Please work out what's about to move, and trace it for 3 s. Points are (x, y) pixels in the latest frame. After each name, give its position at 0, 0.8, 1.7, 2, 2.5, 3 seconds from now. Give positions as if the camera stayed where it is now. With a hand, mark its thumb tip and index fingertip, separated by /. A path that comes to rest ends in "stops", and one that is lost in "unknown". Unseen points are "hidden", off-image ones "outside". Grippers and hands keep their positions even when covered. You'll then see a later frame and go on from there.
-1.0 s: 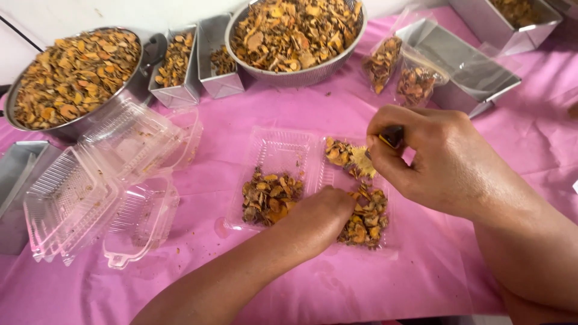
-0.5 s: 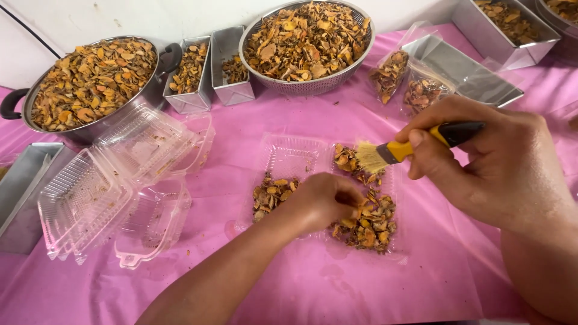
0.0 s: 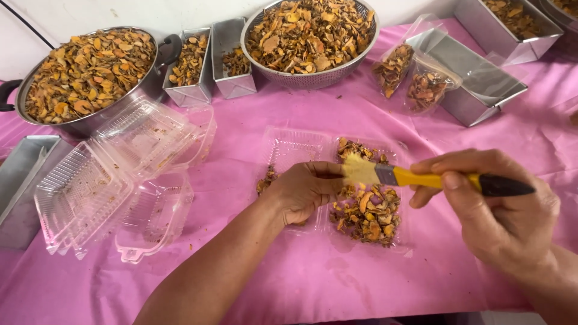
yellow and black paintbrush: (424, 179) (418, 150) (421, 153) (414, 150) (421, 151) (420, 153)
small dried turmeric slice: (349, 182) (357, 141) hidden hidden hidden hidden
left hand: (343, 182)/(343, 172) (360, 142)/(353, 128) (365, 210)/(383, 192) (355, 225)/(376, 223) (349, 234)/(373, 234) (361, 235)/(374, 225)
right hand: (450, 176)/(431, 165) (422, 142)/(412, 141) (432, 146)/(423, 145) (424, 143)/(415, 145) (430, 149)/(421, 142) (430, 154)/(424, 145)

